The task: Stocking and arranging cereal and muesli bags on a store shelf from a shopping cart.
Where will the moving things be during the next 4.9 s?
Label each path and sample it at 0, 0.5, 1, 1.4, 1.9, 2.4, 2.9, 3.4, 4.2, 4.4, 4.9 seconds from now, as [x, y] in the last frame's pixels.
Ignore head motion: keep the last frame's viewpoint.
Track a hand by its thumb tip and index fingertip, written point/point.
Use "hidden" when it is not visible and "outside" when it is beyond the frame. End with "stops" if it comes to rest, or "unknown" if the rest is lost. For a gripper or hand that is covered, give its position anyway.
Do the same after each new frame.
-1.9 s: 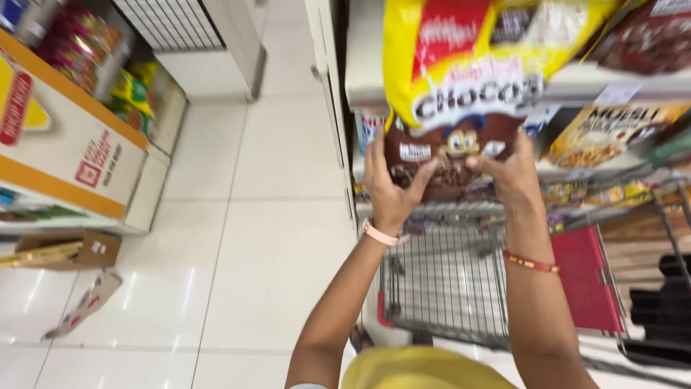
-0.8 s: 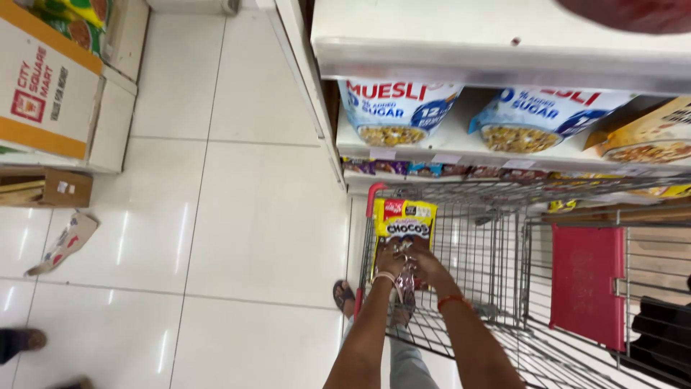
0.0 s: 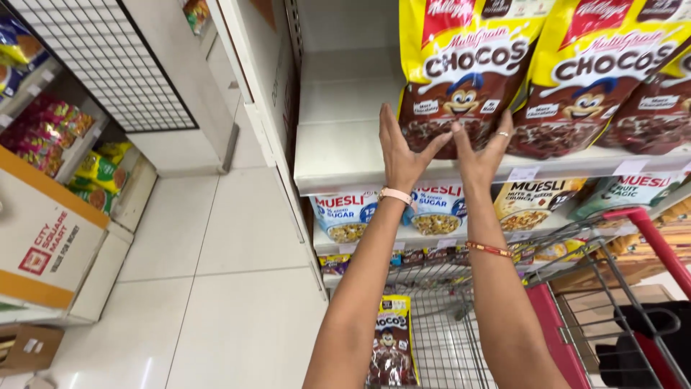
yellow and brown Chocos cereal bag: [466, 70] [458, 72] [418, 104] [441, 260] [430, 350] [449, 342] stops
yellow and brown Chocos cereal bag: [594, 73] [594, 73] [594, 73] [594, 73] [594, 73] [594, 73] [597, 72] [614, 76] [493, 310] [477, 330] [545, 366]
left hand: [447, 138]/[384, 105] [441, 135]/[401, 114] [420, 162]/[404, 147] [418, 298]/[411, 275] [419, 357]/[402, 336] [426, 307]/[418, 301] [540, 174]/[495, 121] [556, 153]/[481, 114] [460, 340]/[445, 332] [445, 352]/[431, 347] [483, 305]/[472, 290]
right hand: [455, 127]/[510, 110] [432, 143]/[500, 110] [423, 175]/[463, 114] [454, 287]/[458, 264] [444, 359]/[452, 358] [427, 306]/[426, 299] [543, 148]/[607, 133] [557, 141]/[604, 126] [484, 330]/[490, 334] [476, 351]/[477, 357] [484, 311]/[490, 298]

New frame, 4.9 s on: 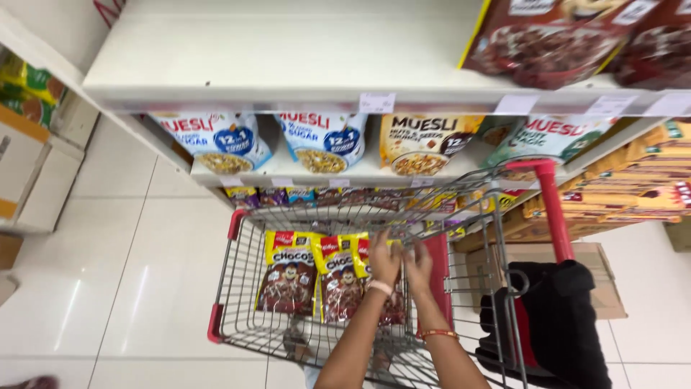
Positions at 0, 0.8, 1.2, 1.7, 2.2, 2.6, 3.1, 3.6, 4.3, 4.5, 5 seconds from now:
yellow and brown Chocos cereal bag: [556, 38] outside [583, 92] [391, 247] [383, 282] [452, 244] stops
large Chocos bag with green stripe: [659, 49] [659, 49] [659, 49] [659, 49] [659, 49] [659, 49] [659, 49] outside [486, 164] [400, 240] [389, 271]
left hand: [396, 243]/[388, 227] [521, 79]/outside [470, 109]/[439, 38] [375, 264]/[367, 265] [385, 299]/[356, 267] [415, 253]/[410, 226] [632, 119]/outside [654, 75]/outside [434, 254]/[408, 180] [390, 287]/[368, 242] [410, 269]/[404, 246]
right hand: [404, 248]/[415, 237] [509, 60]/[637, 12] [477, 116]/[555, 83] [390, 265]/[426, 257] [385, 299]/[390, 287] [411, 247]/[414, 239] [682, 60]/outside outside [480, 236]/[500, 200] [415, 269]/[437, 243] [407, 277]/[409, 273]

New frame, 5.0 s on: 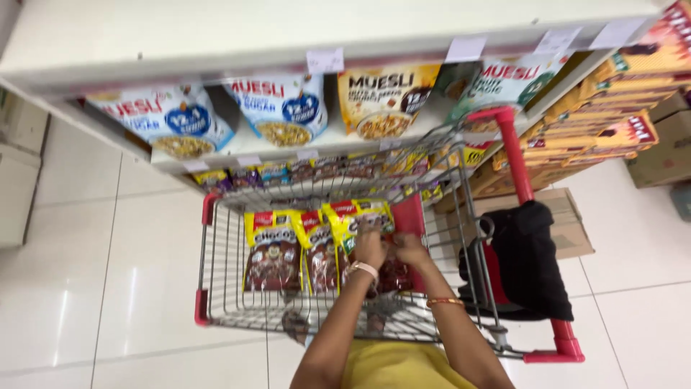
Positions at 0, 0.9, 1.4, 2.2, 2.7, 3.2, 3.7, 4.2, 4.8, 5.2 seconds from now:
large Chocos bag with green stripe: [369, 243] [340, 209] [340, 209] [340, 209] hidden hidden hidden hidden hidden hidden
large Chocos bag with green stripe: hidden outside outside [391, 196] [382, 229] [374, 230] stops
black cloth with red and grey patches: [521, 263] [521, 263] [521, 263] [521, 263] [521, 263] [558, 254] [507, 139] [237, 34] [242, 25] [241, 12]
left hand: [388, 239]/[380, 216] outside outside [381, 266]/[344, 214] [401, 275]/[373, 236] [546, 283]/[552, 201] [434, 193]/[445, 130] outside outside outside
right hand: [387, 247]/[388, 243] outside outside [409, 260]/[436, 224] [441, 242]/[453, 230] [591, 255]/[602, 250] [619, 40]/[591, 23] outside outside outside

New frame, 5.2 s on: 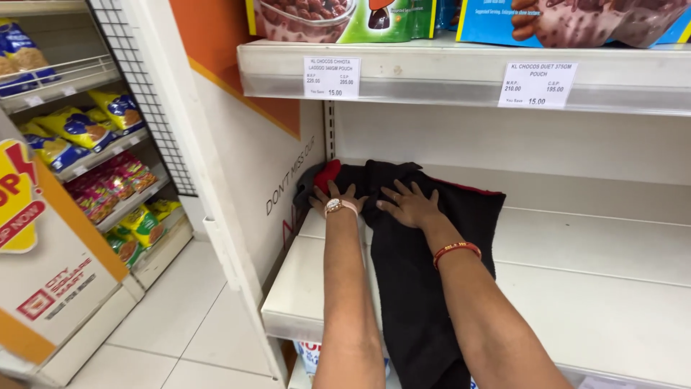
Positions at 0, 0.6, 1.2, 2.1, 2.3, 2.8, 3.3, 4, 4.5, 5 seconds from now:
black cloth with red and grey patches: [416, 238] [432, 260] [539, 303] outside outside outside [476, 271] [439, 247] outside outside
left hand: [368, 197]/[352, 184] [374, 231]/[337, 211] [458, 287]/[436, 265] outside outside outside [415, 227]/[398, 206] [382, 216]/[365, 198] outside/[671, 221] outside
right hand: [377, 204]/[384, 188] [395, 234]/[397, 215] [527, 295]/[514, 264] outside outside outside [455, 233]/[458, 214] [433, 200]/[429, 187] outside outside

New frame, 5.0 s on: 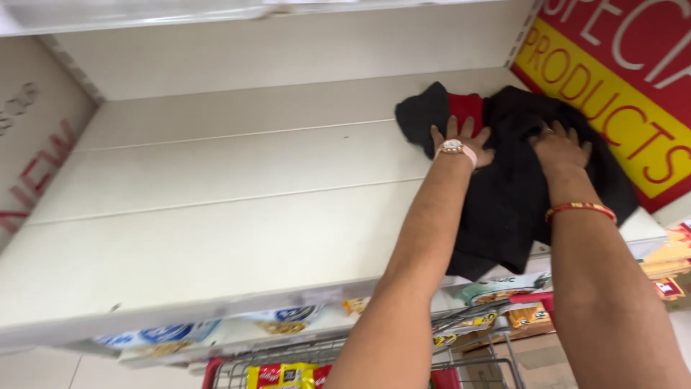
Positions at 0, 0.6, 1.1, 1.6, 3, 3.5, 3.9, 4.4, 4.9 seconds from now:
black cloth with red and grey patches: [513, 168] [317, 197] [175, 251] [251, 234] [437, 224] [192, 253] [143, 264] [221, 245] [455, 229]
left hand: [492, 154]/[487, 128] [245, 186]/[231, 161] [91, 285]/[74, 254] [217, 288]/[193, 238] [381, 268]/[390, 234] [81, 317]/[73, 266] [56, 322]/[44, 283] [156, 298]/[148, 266] [423, 278]/[421, 239]
right hand: [530, 136]/[541, 119] [296, 170]/[305, 147] [119, 264]/[141, 245] [240, 288]/[215, 213] [427, 267]/[418, 204] [177, 311]/[152, 240] [94, 323]/[86, 259] [196, 293]/[182, 240] [439, 269]/[429, 204]

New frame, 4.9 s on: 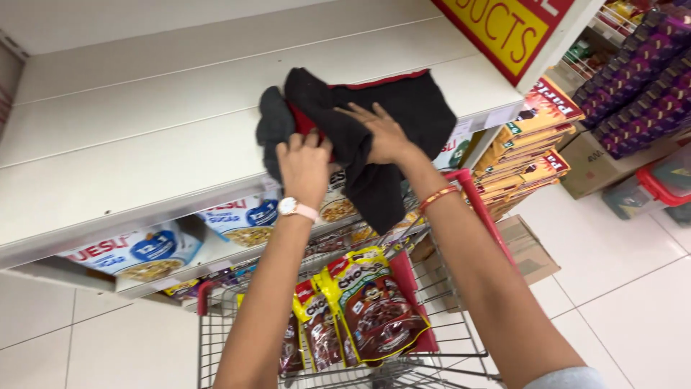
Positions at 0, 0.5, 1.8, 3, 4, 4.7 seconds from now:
large Chocos bag with green stripe: [374, 305] [374, 305] [374, 305] [380, 313] [480, 76] [477, 11]
black cloth with red and grey patches: [356, 135] [471, 111] [487, 243] [477, 234] stops
left hand: [334, 169]/[327, 140] [459, 123]/[460, 111] [498, 278]/[491, 270] [382, 326]/[376, 331] [473, 144]/[437, 104] [447, 96]/[407, 21]
right hand: [351, 167]/[333, 119] [474, 126]/[469, 91] [493, 239]/[480, 225] [396, 318]/[401, 324] [491, 133]/[501, 111] [476, 83]/[505, 26]

